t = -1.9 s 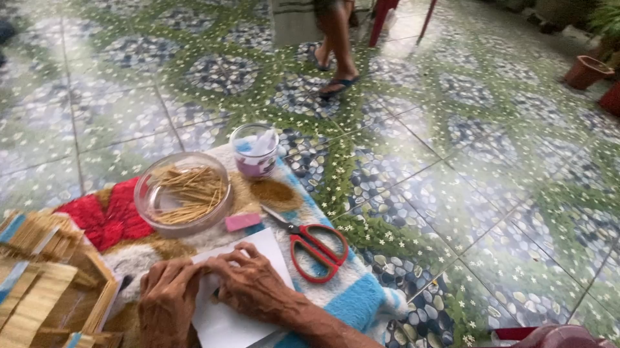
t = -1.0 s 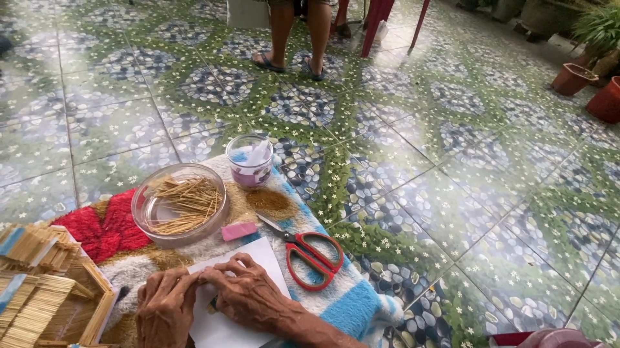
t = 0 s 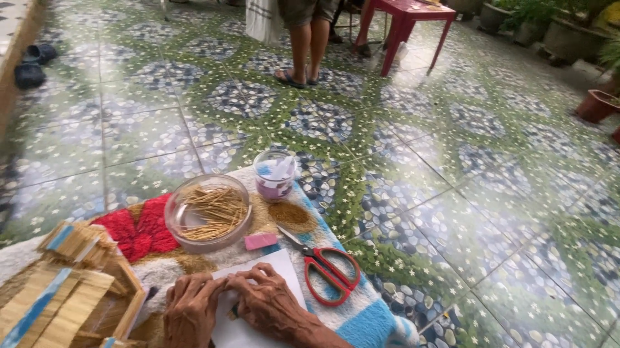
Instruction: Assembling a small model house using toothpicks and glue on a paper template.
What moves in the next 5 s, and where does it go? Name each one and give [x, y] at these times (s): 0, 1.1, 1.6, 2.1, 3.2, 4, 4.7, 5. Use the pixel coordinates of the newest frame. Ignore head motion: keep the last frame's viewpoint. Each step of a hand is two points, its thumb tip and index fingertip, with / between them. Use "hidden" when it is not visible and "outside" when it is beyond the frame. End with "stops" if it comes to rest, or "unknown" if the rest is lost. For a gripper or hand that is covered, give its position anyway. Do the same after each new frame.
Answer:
left hand: [223, 284]/[223, 278] [220, 282]/[221, 281] [222, 285]/[221, 284] [200, 299]/[209, 287] [213, 290]/[213, 289] [215, 287]/[210, 283] [221, 288]/[213, 284] [209, 283]/[211, 281]

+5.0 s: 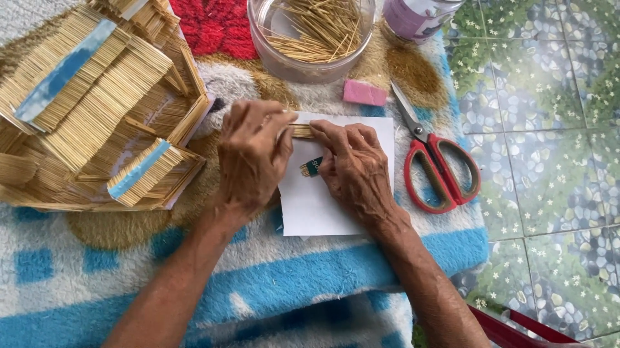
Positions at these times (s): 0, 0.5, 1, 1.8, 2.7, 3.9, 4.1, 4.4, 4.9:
left hand: [289, 122]/[292, 120] [294, 150]/[300, 136] [297, 136]/[296, 125] [299, 128]/[292, 130] [298, 126]/[293, 128] [287, 123]/[288, 124] [297, 129]/[293, 131] [284, 145]/[301, 120] [272, 160]/[292, 133]
right hand: [324, 145]/[318, 129] [325, 149]/[320, 132] [323, 150]/[319, 134] [319, 146]/[312, 127] [313, 158]/[303, 135] [309, 156]/[309, 156] [310, 155]/[313, 158] [318, 154]/[312, 144] [319, 157]/[307, 141]

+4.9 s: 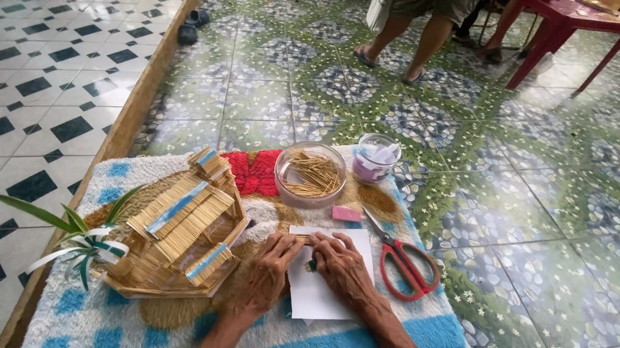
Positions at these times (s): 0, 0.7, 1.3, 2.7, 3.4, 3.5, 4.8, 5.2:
right hand: [319, 252]/[311, 242] [318, 252]/[316, 255] [320, 251]/[317, 250] [323, 251]/[319, 250] [323, 248]/[319, 246] [323, 248]/[320, 246] [323, 252]/[320, 251] [315, 250]/[318, 252]

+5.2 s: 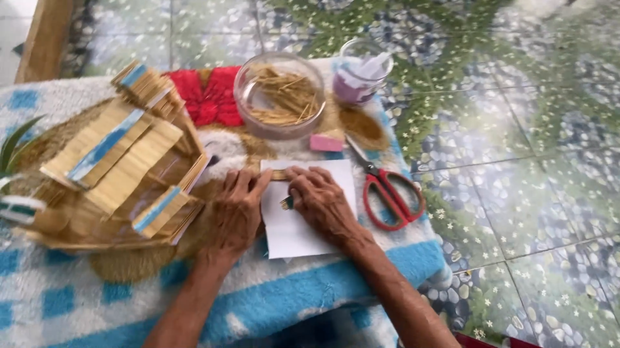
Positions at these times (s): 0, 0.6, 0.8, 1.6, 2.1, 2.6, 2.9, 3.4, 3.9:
left hand: [257, 189]/[272, 173] [253, 187]/[264, 173] [250, 182]/[265, 168] [267, 186]/[276, 172] stops
right hand: [289, 191]/[292, 193] [286, 188]/[289, 193] [286, 189]/[288, 193] [293, 189]/[290, 190] [299, 186]/[294, 175] [294, 190]/[285, 173] [294, 189]/[288, 172] [292, 189]/[287, 178] [292, 188]/[290, 180]

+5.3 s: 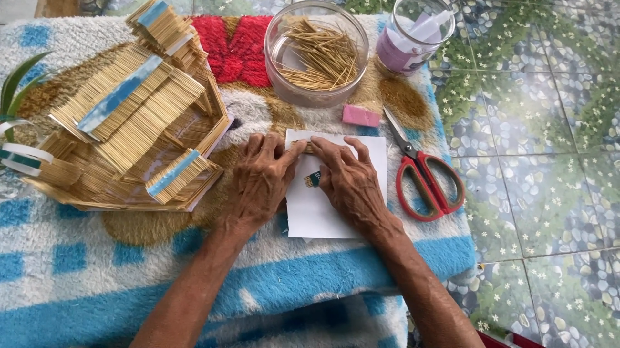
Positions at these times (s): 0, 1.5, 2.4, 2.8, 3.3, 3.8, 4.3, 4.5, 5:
left hand: [296, 154]/[303, 145] [290, 155]/[299, 137] [291, 158]/[305, 138] [289, 159]/[304, 137] [290, 157]/[304, 138] [292, 155]/[299, 148] [283, 157]/[300, 148] stops

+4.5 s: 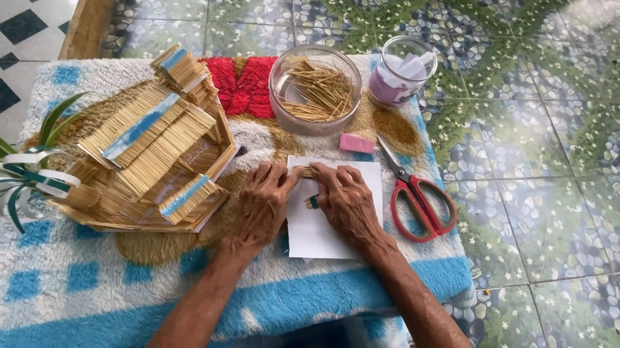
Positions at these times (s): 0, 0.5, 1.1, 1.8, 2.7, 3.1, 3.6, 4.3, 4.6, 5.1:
right hand: [319, 184]/[318, 176] [319, 185]/[320, 181] [319, 185]/[320, 183] [324, 185]/[314, 170] [337, 178]/[324, 153] [345, 177]/[333, 150] [340, 177]/[332, 153] [329, 185]/[314, 153] [323, 187]/[312, 157] [322, 186]/[310, 157]

